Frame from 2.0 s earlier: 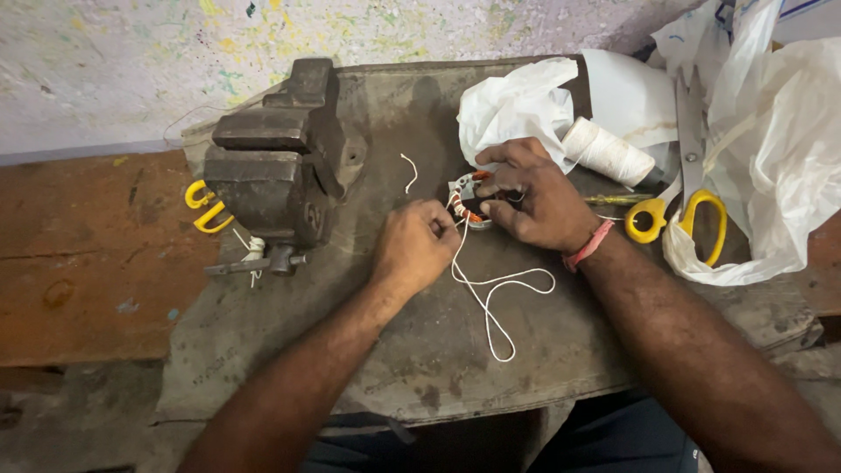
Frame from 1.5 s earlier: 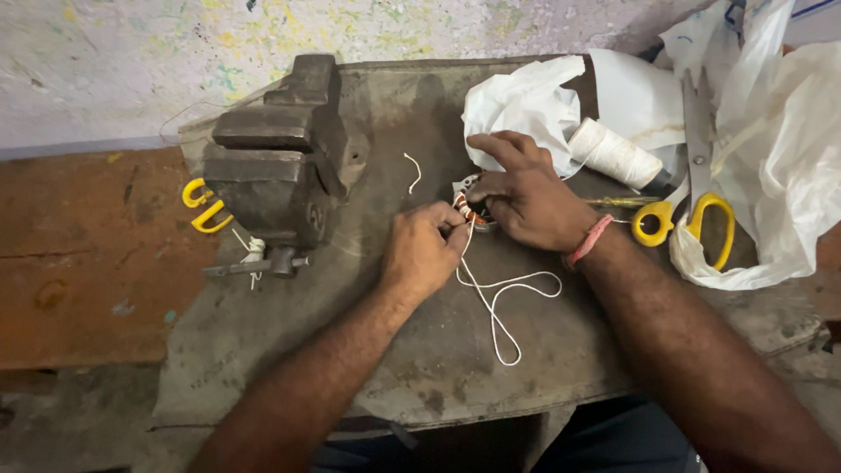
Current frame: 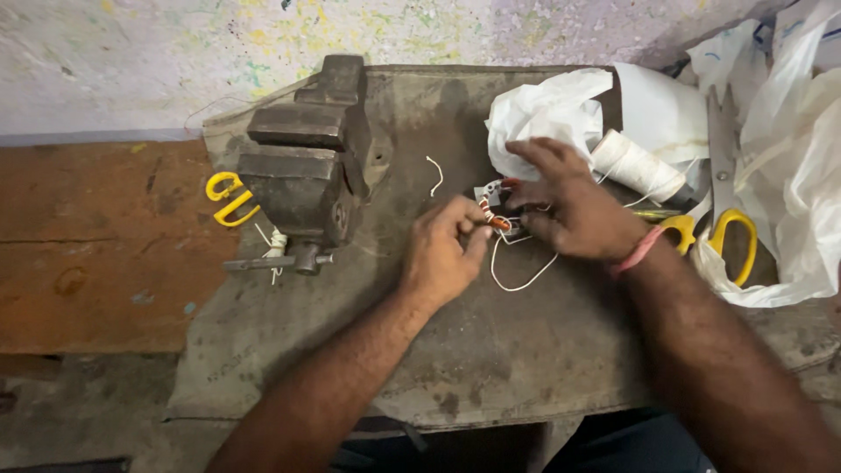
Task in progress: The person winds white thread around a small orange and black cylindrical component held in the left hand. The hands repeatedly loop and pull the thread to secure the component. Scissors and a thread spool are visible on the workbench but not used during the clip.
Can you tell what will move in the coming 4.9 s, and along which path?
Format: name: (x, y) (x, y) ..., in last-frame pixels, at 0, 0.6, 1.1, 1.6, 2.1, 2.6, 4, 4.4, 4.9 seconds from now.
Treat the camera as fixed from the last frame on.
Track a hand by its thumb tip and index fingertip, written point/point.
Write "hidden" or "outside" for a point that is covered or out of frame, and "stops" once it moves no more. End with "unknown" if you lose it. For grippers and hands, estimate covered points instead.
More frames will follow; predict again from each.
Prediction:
long white binding thread: (510, 273) (520, 204) (496, 252) (495, 236) (494, 232) (494, 231) (554, 201) (529, 233) (525, 229)
left hand: (487, 228)/(478, 219) (482, 218)/(491, 209) (481, 219)/(490, 208) (481, 220)/(489, 207) (481, 219)/(490, 212) (482, 221)/(489, 213) (492, 225)/(492, 218) stops
right hand: (528, 226)/(511, 206) (605, 142)/(609, 137) (515, 250)/(494, 232) (508, 223)/(508, 218) (522, 218)/(513, 212) (507, 215)/(511, 215) (642, 149)/(621, 143) (535, 255)/(540, 229) (526, 237)/(518, 225)

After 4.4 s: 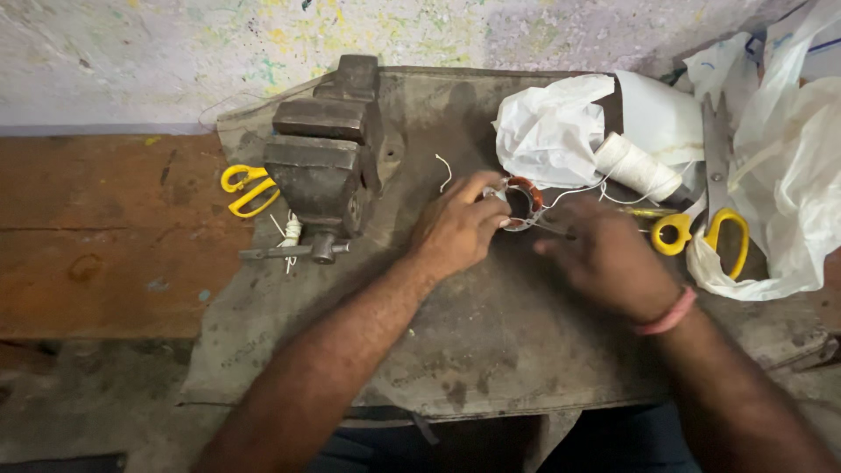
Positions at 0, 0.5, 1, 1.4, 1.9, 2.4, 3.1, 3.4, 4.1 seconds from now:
long white binding thread: (541, 225) (535, 223) (530, 230) (583, 231) (584, 236) (583, 236) (583, 239) (581, 237) (539, 254)
left hand: (504, 222)/(503, 212) (504, 224)/(507, 214) (498, 225)/(504, 218) (502, 227)/(503, 222) (502, 223)/(504, 222) (498, 227)/(511, 222) (502, 224)/(511, 218) (499, 225)/(512, 213) (497, 260)/(505, 250)
right hand: (548, 245)/(552, 221) (535, 231)/(527, 219) (536, 237)/(523, 236) (521, 273)/(514, 245) (510, 282)/(511, 252) (511, 284)/(507, 244) (512, 278)/(511, 239) (509, 276)/(514, 240) (538, 281)/(530, 264)

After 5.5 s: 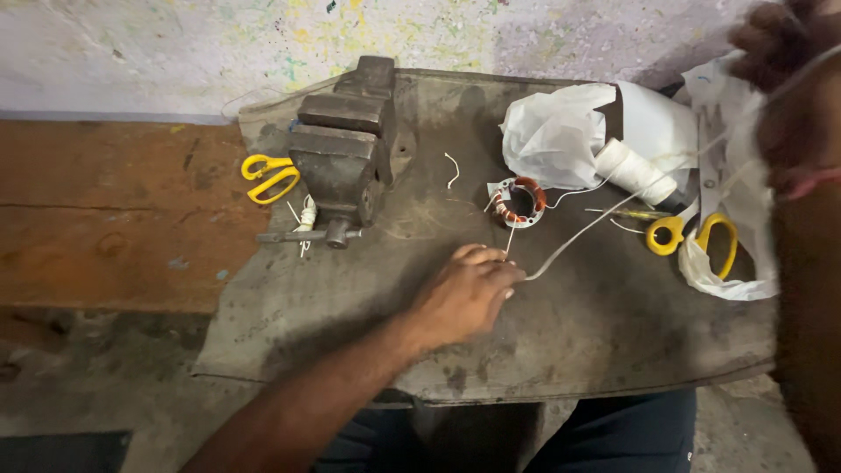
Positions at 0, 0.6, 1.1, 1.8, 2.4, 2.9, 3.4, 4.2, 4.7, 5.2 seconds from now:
long white binding thread: (591, 226) (558, 257) (512, 283) (521, 285) (516, 285) (521, 284) (520, 285) (532, 264) (542, 197) (519, 247)
left hand: (510, 294)/(521, 275) (515, 324)/(518, 280) (499, 234)/(503, 238) (480, 239)/(475, 239) (478, 235)/(473, 237) (490, 228)/(483, 229) (495, 223)/(489, 223) (527, 257)/(495, 204) (518, 257)/(523, 247) (505, 245)/(519, 226)
right hand: (733, 45)/(751, 19) (569, 180)/(555, 172) (513, 244)/(514, 236) (579, 204)/(573, 182) (533, 215)/(514, 205) (526, 219)/(512, 206) (519, 216)/(506, 205) (537, 214)/(524, 197) (632, 138)/(633, 119) (528, 234)/(513, 219)

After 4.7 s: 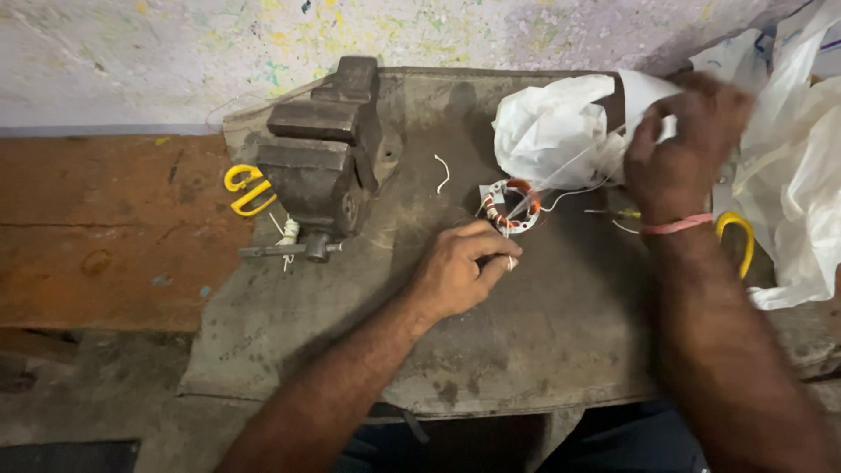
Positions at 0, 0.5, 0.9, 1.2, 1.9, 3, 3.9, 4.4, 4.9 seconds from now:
long white binding thread: (532, 197) (509, 252) (520, 251) (524, 244) (504, 254) (550, 215) (538, 210) (543, 206) (551, 207)
left hand: (508, 262)/(513, 251) (493, 251)/(507, 231) (500, 229)/(508, 217) (498, 225)/(499, 219) (507, 228)/(500, 219) (506, 230)/(499, 220) (499, 243)/(503, 235) (502, 255)/(500, 246) (508, 231)/(515, 212)
right hand: (630, 130)/(630, 110) (519, 236)/(502, 222) (527, 229)/(526, 224) (528, 223)/(531, 224) (518, 274)/(509, 261) (592, 192)/(594, 183) (567, 206)/(575, 208) (569, 206)/(576, 210) (591, 196)/(596, 212)

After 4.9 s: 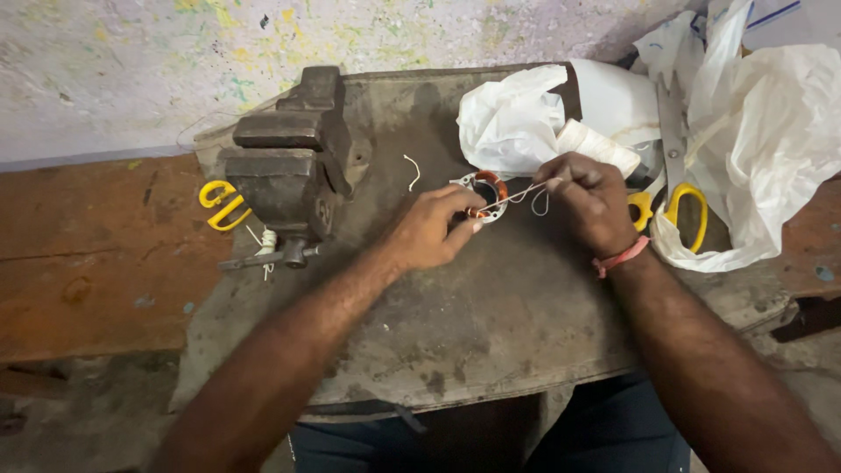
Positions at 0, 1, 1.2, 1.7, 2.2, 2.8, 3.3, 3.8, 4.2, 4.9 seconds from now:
small ring stator with copper coils: (482, 196) (486, 178) (478, 176) (480, 175) (482, 182) (483, 196) stops
long white binding thread: (518, 196) (527, 179) (584, 184) (582, 186) (560, 188) (503, 206) (535, 186) (520, 200) (568, 196) (560, 207)
left hand: (478, 222)/(484, 203) (489, 159)/(480, 164) (485, 158)/(475, 164) (484, 158)/(475, 166) (484, 170)/(475, 172) (487, 223)/(480, 202) (481, 221)/(474, 209) stops
right hand: (554, 181)/(561, 196) (510, 202)/(518, 170) (497, 198)/(502, 172) (498, 187)/(498, 178) (592, 145)/(598, 132) (512, 209)/(514, 204) (530, 174)/(517, 197) (517, 181)/(519, 201) (511, 213)/(498, 230) (491, 240)/(488, 244)

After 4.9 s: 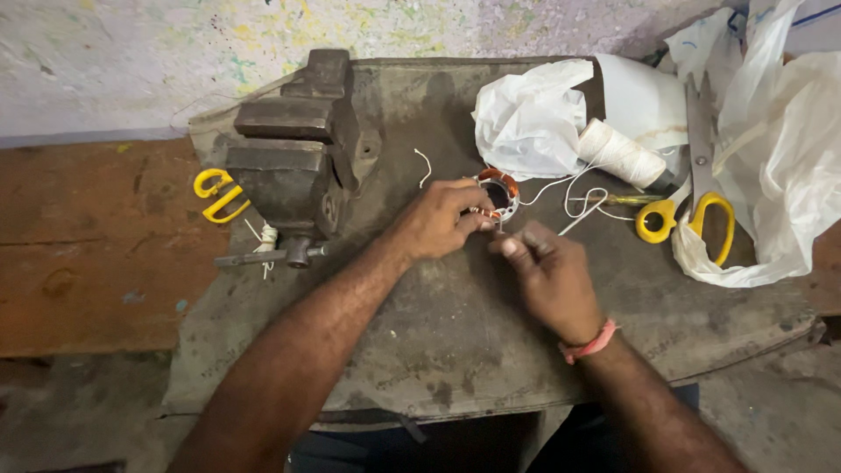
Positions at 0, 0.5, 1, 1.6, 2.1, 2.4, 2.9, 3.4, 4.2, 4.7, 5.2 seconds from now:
small ring stator with copper coils: (495, 196) (499, 182) (499, 179) (493, 182) (489, 178) (490, 179) (488, 180) (485, 188) (470, 201) stops
long white binding thread: (578, 210) (563, 212) (569, 206) (512, 207) (509, 199) (509, 201) (505, 202) (509, 220) (541, 269) (552, 255) (490, 279)
left hand: (487, 222)/(487, 212) (501, 194)/(500, 185) (505, 177)/(496, 172) (506, 172)/(490, 173) (506, 171)/(489, 168) (502, 174)/(464, 168) (504, 169)/(467, 166) (489, 187)/(463, 173) (495, 289)/(517, 258) (494, 319)/(508, 269) (472, 265)/(474, 249)
right hand: (505, 242)/(501, 245) (494, 255)/(490, 247) (527, 223)/(517, 233) (529, 200)/(518, 221) (527, 200)/(512, 218) (532, 204)/(517, 222) (514, 209)/(506, 228) (500, 249)/(500, 259) (612, 297)/(601, 272) (721, 128)/(731, 80) (502, 265)/(480, 216)

